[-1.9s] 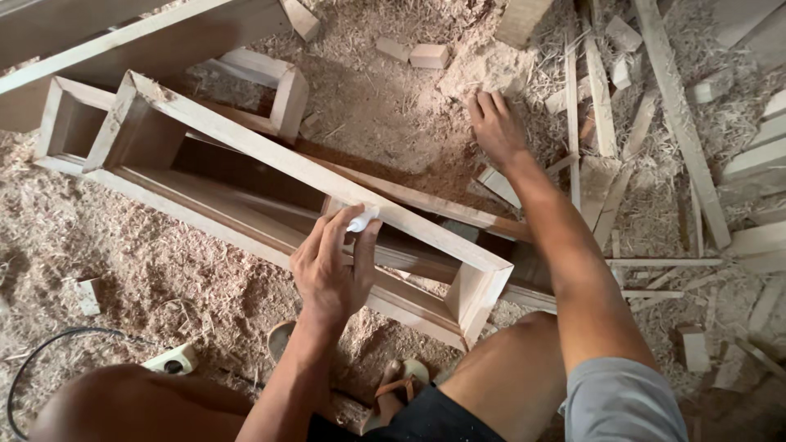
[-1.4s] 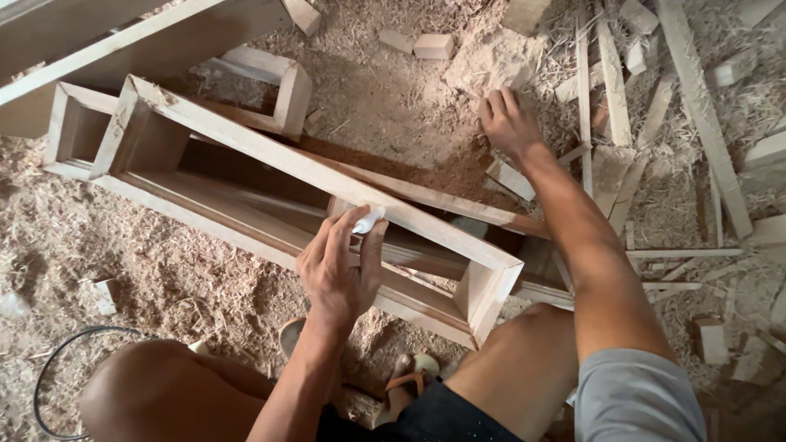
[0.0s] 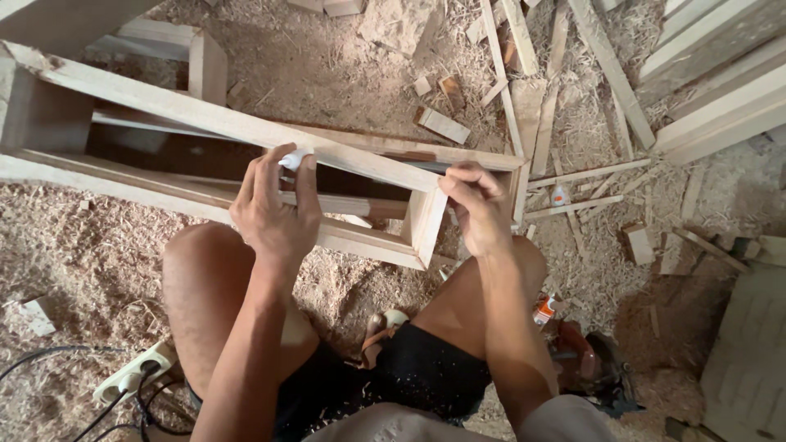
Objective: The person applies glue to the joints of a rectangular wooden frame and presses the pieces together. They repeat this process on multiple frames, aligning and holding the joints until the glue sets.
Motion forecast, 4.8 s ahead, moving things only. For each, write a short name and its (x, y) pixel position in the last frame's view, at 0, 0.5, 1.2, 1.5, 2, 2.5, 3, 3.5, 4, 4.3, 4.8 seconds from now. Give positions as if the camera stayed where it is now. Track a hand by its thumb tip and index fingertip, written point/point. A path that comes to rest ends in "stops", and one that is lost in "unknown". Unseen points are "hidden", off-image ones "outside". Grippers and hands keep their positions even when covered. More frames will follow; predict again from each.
short rectangular wooden frame: (221, 160) (219, 163) (203, 173) (202, 175) (203, 175) (205, 185) (212, 185) (217, 188) (208, 178) (199, 179) (193, 177)
small white glue bottle: (291, 160) (294, 162) (295, 164) (294, 165) (296, 162) (298, 166) (308, 161) (456, 212) (502, 203) (485, 196) (480, 191)
left hand: (307, 154)/(291, 145) (310, 157)/(294, 147) (308, 161)/(292, 152) (309, 162)/(291, 152) (314, 157)/(298, 147) (314, 163)/(298, 152) (325, 166)/(312, 152) (430, 233)/(455, 200) (328, 189)/(319, 152) stops
right hand: (449, 186)/(455, 177) (448, 179)/(448, 174) (439, 181)/(446, 177) (439, 180)/(446, 176) (448, 167)/(448, 176) (459, 152)/(451, 173) (472, 157)/(461, 162) (457, 220)/(452, 199) (497, 203)/(497, 197) (486, 194)/(485, 191) (480, 187)/(483, 186)

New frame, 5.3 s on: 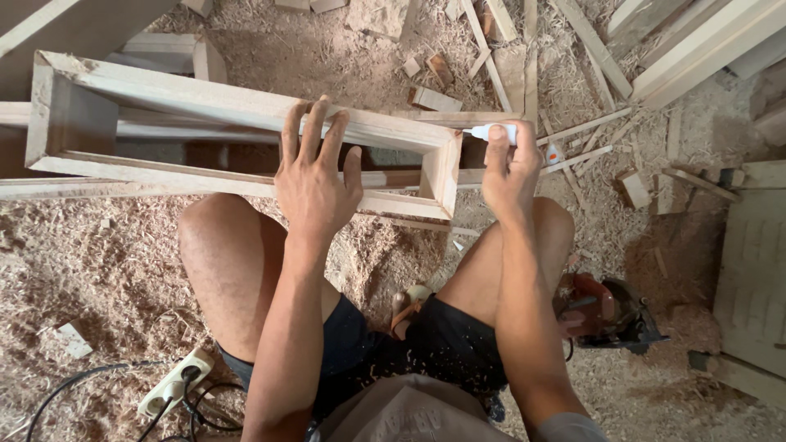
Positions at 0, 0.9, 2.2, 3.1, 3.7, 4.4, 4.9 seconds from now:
short rectangular wooden frame: (243, 138) (251, 183) (246, 148) (267, 157) (295, 136) (304, 131) (293, 123)
small white glue bottle: (495, 133) (530, 128) (91, 203) (67, 210) (177, 162) (259, 116) (261, 119)
left hand: (351, 150)/(342, 115) (397, 165)/(396, 147) (98, 216)/(66, 196) (60, 218)/(42, 197) (187, 166)/(173, 145) (269, 112)/(249, 102) (268, 118)/(251, 112)
right hand: (495, 128)/(494, 131) (540, 142)/(526, 127) (285, 176)/(313, 165) (335, 126)/(333, 158) (367, 138)/(380, 147) (393, 3)/(395, 3) outside

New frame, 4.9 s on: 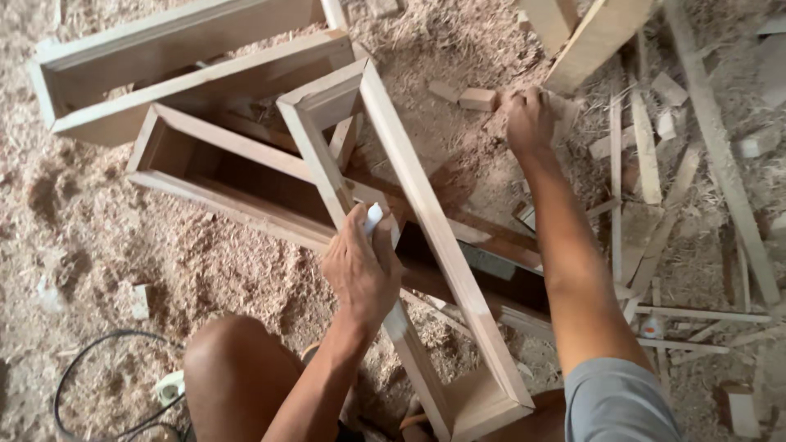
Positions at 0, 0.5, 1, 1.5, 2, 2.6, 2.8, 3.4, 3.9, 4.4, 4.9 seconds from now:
short rectangular wooden frame: (399, 246) (388, 234) (405, 252) (398, 252) (400, 246) (399, 243) (405, 242) (399, 238) (403, 243) (405, 244) (398, 241)
small white glue bottle: (372, 217) (368, 212) (360, 219) (365, 221) (364, 217) (361, 215) (361, 215) (354, 209) (357, 212) (358, 213) (351, 207)
left hand: (379, 221)/(367, 207) (376, 223)/(360, 203) (373, 227)/(357, 204) (381, 228)/(376, 210) (376, 227)/(376, 211) (377, 222)/(372, 212) (373, 225)/(370, 212) (368, 218)/(364, 205) (370, 220)/(371, 209) (372, 222)/(365, 202) (370, 215)/(356, 189)
right hand: (514, 101)/(511, 97) (543, 194)/(541, 193) (528, 406)/(535, 398) (524, 401)/(536, 385) (529, 390)/(523, 390) (529, 390)/(518, 387) (529, 393)/(519, 389) (521, 403)/(524, 388) (532, 399)/(524, 394) (529, 394)/(523, 397) (536, 390)/(522, 389)

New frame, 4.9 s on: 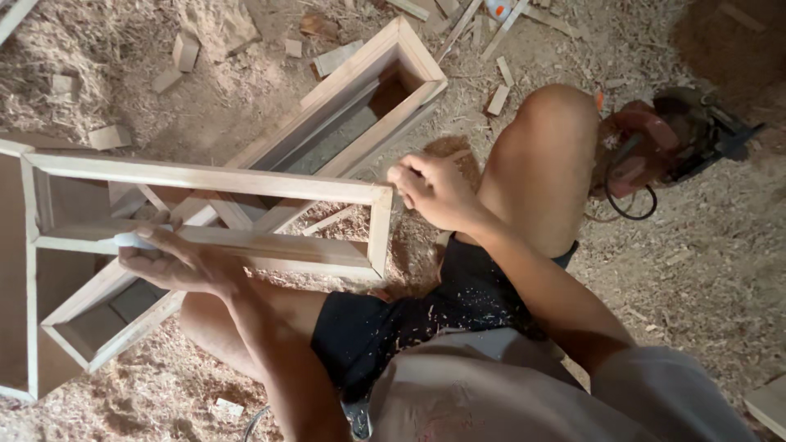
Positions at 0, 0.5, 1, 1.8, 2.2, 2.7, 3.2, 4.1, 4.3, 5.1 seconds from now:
short rectangular wooden frame: (206, 215) (201, 216) (187, 225) (188, 227) (191, 219) (198, 209) (186, 219) (190, 220) (183, 224) (199, 221)
small white glue bottle: (133, 242) (135, 239) (135, 239) (135, 239) (132, 239) (130, 238) (138, 237) (169, 222) (163, 223) (160, 219)
left hand: (141, 233)/(129, 228) (147, 237)/(132, 231) (148, 236)/(140, 226) (144, 235)/(140, 223) (146, 237)/(137, 227) (143, 236)/(138, 227) (151, 229)/(143, 223) (174, 211)/(158, 215) (170, 210)/(150, 216) (167, 208)/(155, 211)
right hand: (392, 176)/(393, 186) (389, 180)/(395, 183) (374, 288)/(374, 277) (388, 270)/(383, 257) (383, 281)/(382, 270) (385, 273)/(394, 268) (402, 206)/(399, 206) (195, 37)/(190, 34) (195, 30)/(197, 26) (393, 234)/(389, 228)

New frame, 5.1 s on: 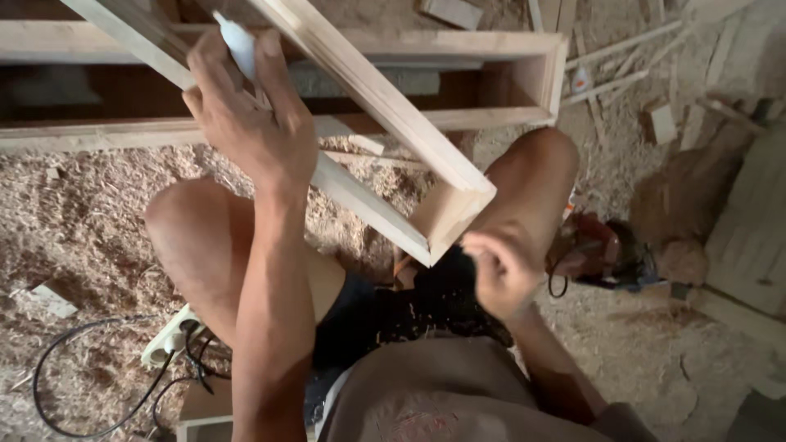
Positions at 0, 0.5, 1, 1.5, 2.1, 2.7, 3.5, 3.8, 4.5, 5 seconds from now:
short rectangular wooden frame: (289, 86) (293, 93) (296, 83) (275, 69) (276, 60) (278, 60) (277, 85) (274, 73) (280, 68) (280, 62)
small white glue bottle: (238, 44) (246, 47) (243, 41) (242, 40) (235, 34) (233, 30) (240, 36) (242, 34) (238, 31) (233, 27)
left hand: (264, 40)/(236, 28) (272, 38)/(247, 29) (272, 40)/(250, 36) (274, 38)/(243, 26) (267, 38)/(236, 21) (264, 34)/(238, 28) (272, 34)/(249, 30) (273, 37)/(243, 22) (269, 36)/(240, 21) (260, 36)/(231, 15)
right hand: (473, 233)/(471, 225) (425, 263)/(434, 250) (428, 262)/(436, 253) (427, 263)/(437, 256) (435, 249)/(445, 256) (434, 262)/(441, 261) (450, 267)/(451, 251) (417, 250)/(441, 249) (432, 247)/(453, 244) (439, 269)/(455, 251)

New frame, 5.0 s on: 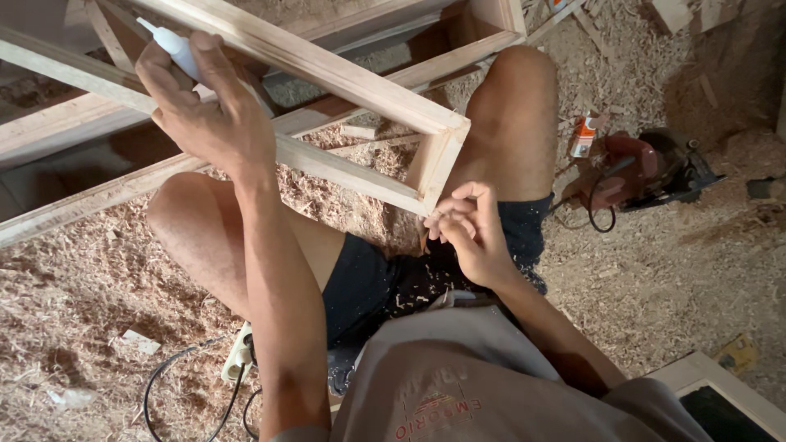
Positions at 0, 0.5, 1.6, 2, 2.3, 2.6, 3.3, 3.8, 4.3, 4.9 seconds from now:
right hand: (443, 220)/(453, 199) (439, 217)/(447, 198) (438, 210)/(446, 194) (430, 214)/(447, 200) (457, 180)/(456, 186) (435, 196)/(457, 184) (428, 208)/(450, 191) (454, 144)/(477, 111) (483, 113)/(470, 124) (479, 110)/(462, 123)

